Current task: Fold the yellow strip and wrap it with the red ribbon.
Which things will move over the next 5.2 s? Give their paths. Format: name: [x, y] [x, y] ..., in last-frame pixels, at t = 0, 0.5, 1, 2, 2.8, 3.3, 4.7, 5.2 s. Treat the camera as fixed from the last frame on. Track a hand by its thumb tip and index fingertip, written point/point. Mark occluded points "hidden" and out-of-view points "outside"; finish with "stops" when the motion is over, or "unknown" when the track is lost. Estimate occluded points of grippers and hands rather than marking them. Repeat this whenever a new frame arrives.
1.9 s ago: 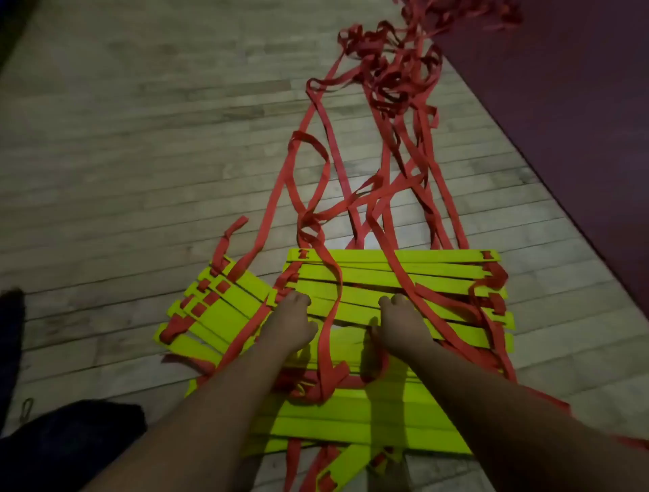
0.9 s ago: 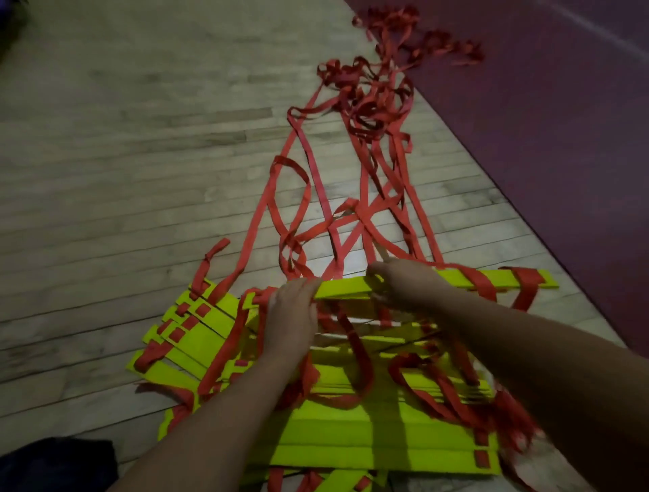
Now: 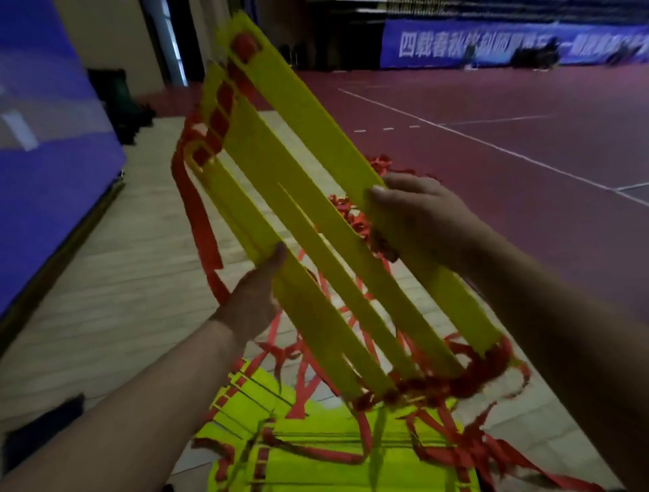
yellow strips joined by red ribbon: [340, 254] [321, 295] [318, 290] [306, 285] [308, 303] [366, 278] [336, 286] [362, 339]
left hand: [288, 249]/[294, 254] [262, 238]/[273, 243] [260, 247]/[276, 258] [277, 237]/[297, 242] [275, 230]/[277, 242] [278, 252]/[271, 265] [320, 323]/[312, 301] [309, 345]/[317, 314]
right hand: [368, 197]/[368, 209] [370, 252]/[357, 252] [371, 256]/[355, 255] [309, 286]/[310, 283] [314, 334]/[312, 321] [352, 291]/[360, 300] [386, 256]/[379, 294] [335, 359]/[341, 344]

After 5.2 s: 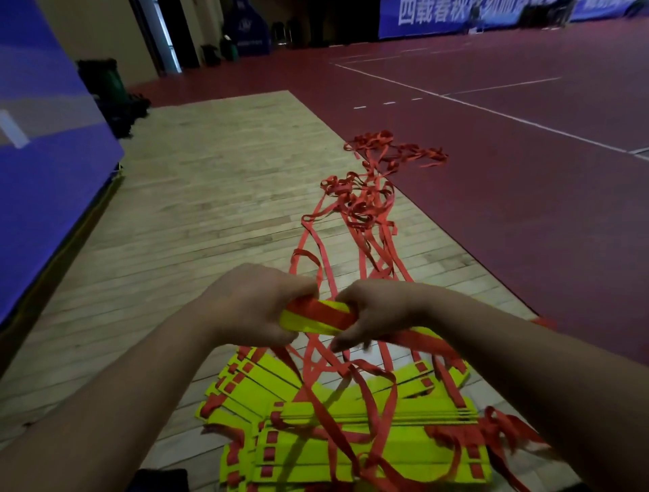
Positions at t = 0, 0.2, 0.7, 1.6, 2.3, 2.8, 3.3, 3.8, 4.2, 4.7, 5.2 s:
yellow strips joined by red ribbon: [360, 323] [400, 349] [385, 325] [366, 318] [330, 308] [337, 302] [327, 294] [331, 285] [335, 291] [334, 285] [334, 285]
left hand: [304, 331]/[311, 299] [315, 345]/[312, 295] [296, 251]/[284, 251] [239, 208]/[306, 257] [280, 208]/[287, 222] [285, 204]/[293, 244] [282, 201]/[284, 238] [287, 183]/[290, 232] [312, 219]/[302, 248] [280, 199]/[296, 220] [293, 205]/[295, 245]
right hand: [332, 344]/[339, 328] [347, 357]/[362, 352] [367, 346]/[384, 343] [334, 324]/[332, 336] [287, 287]/[295, 284] [299, 274]/[301, 281] [294, 281]/[297, 272] [301, 254]/[291, 255] [301, 274]/[295, 267] [307, 274]/[297, 273] [307, 234]/[311, 263]

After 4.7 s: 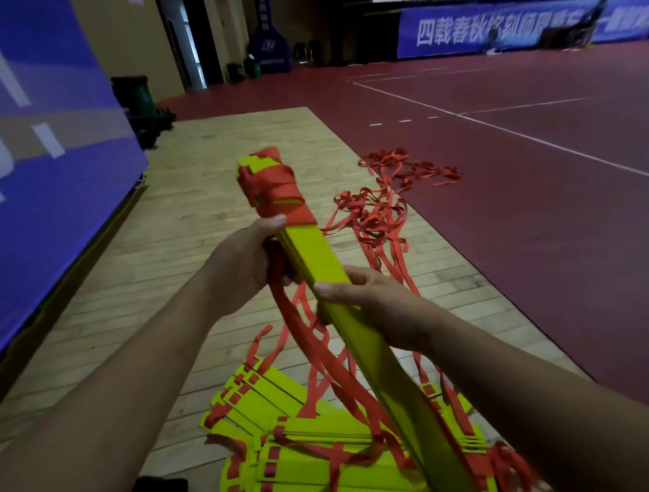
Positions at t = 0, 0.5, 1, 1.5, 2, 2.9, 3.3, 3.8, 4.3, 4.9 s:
yellow strips joined by red ribbon: [340, 304] [340, 304] [340, 310] [345, 300] [344, 306] [341, 306] [326, 296] [337, 309] [337, 304] [329, 303]
left hand: [291, 220]/[306, 240] [304, 225]/[304, 263] [305, 236]/[313, 261] [304, 228]/[303, 265] [320, 225]/[312, 251] [329, 249]/[319, 269] [295, 229]/[306, 254] [309, 243]/[307, 274] [317, 247]/[314, 276] [279, 230]/[281, 264]
right hand: [315, 292]/[305, 291] [316, 254]/[319, 281] [324, 297]/[310, 297] [322, 300]/[325, 280] [322, 299]/[319, 290] [318, 297]/[326, 292] [315, 271]/[308, 302] [324, 305]/[316, 305] [323, 305]/[326, 307] [315, 323]/[307, 302]

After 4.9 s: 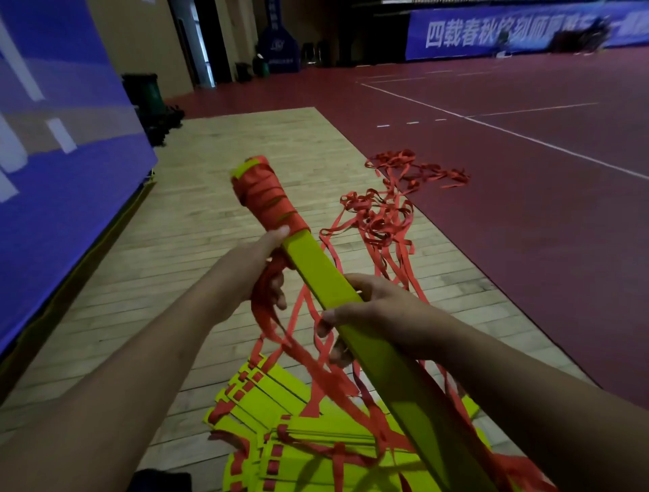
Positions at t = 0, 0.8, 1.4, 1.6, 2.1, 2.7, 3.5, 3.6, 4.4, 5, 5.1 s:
yellow strips joined by red ribbon: [340, 302] [346, 297] [342, 297] [344, 295] [345, 307] [323, 293] [325, 286] [326, 289] [343, 307] [329, 291] [332, 291]
left hand: [291, 229]/[292, 262] [302, 243]/[311, 273] [319, 243]/[322, 272] [320, 247]/[326, 276] [334, 260]/[329, 281] [274, 230]/[290, 242] [297, 228]/[304, 260] [305, 236]/[304, 272] [313, 246]/[312, 286] [292, 244]/[306, 254] [309, 249]/[316, 284]
right hand: [325, 322]/[317, 301] [329, 300]/[329, 293] [334, 323]/[333, 322] [328, 309]/[334, 316] [328, 321]/[324, 296] [327, 304]/[316, 309] [332, 324]/[326, 326] [334, 322]/[331, 324] [328, 316]/[337, 301] [326, 305]/[331, 297] [337, 306]/[342, 291]

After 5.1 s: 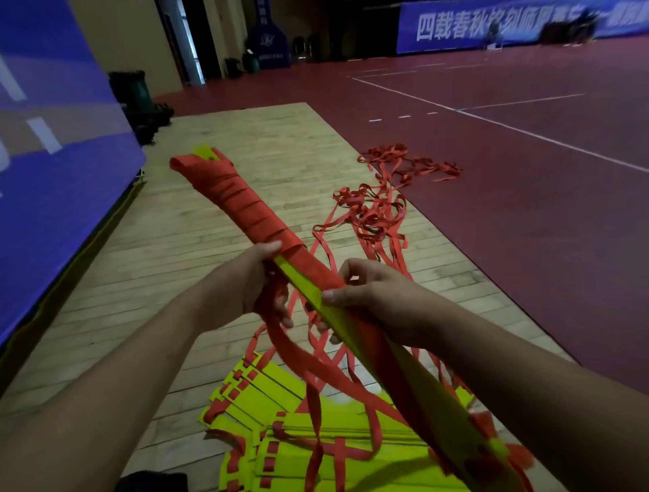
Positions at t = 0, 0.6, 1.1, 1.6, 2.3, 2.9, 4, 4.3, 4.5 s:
yellow strips joined by red ribbon: [319, 286] [309, 282] [322, 280] [297, 269] [326, 294] [322, 289] [309, 267] [275, 258] [280, 262]
left hand: [294, 244]/[304, 279] [295, 236]/[300, 252] [312, 251]/[327, 280] [292, 257]/[303, 272] [313, 248]/[311, 271] [325, 265]/[328, 288] [307, 244]/[305, 270] [283, 247]/[291, 262] [274, 250]/[292, 256]
right hand: [324, 302]/[329, 286] [306, 300]/[320, 289] [317, 311]/[328, 286] [321, 271]/[323, 291] [311, 311]/[320, 285] [323, 303]/[336, 289] [316, 307]/[329, 286] [303, 298]/[318, 290] [296, 300]/[305, 317]

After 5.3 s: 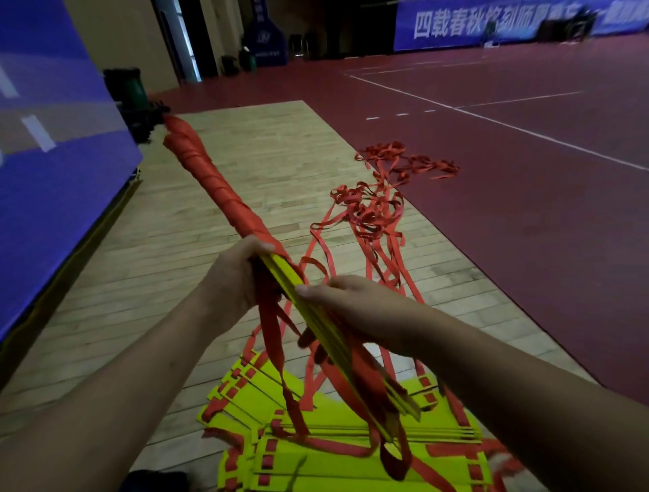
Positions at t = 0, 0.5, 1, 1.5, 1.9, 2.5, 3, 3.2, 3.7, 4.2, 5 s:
yellow strips joined by red ribbon: [274, 256] [293, 254] [268, 244] [278, 216] [254, 227] [269, 235] [257, 243] [257, 246] [264, 247] [205, 250] [321, 310]
left hand: [281, 251]/[286, 261] [297, 242]/[303, 274] [275, 232]/[284, 247] [284, 228]/[304, 263] [296, 242]/[291, 267] [288, 252]/[299, 278] [280, 250]/[282, 265] [275, 254]/[284, 263] [304, 245]/[300, 280] [238, 260]/[238, 268] [331, 348]/[340, 345]
right hand: [298, 291]/[305, 312] [315, 297]/[322, 290] [288, 292]/[297, 318] [305, 283]/[327, 278] [299, 291]/[312, 269] [311, 293]/[320, 302] [278, 311]/[300, 285] [279, 318]/[284, 326] [314, 314]/[320, 292] [319, 338]/[325, 329] [350, 279]/[344, 278]

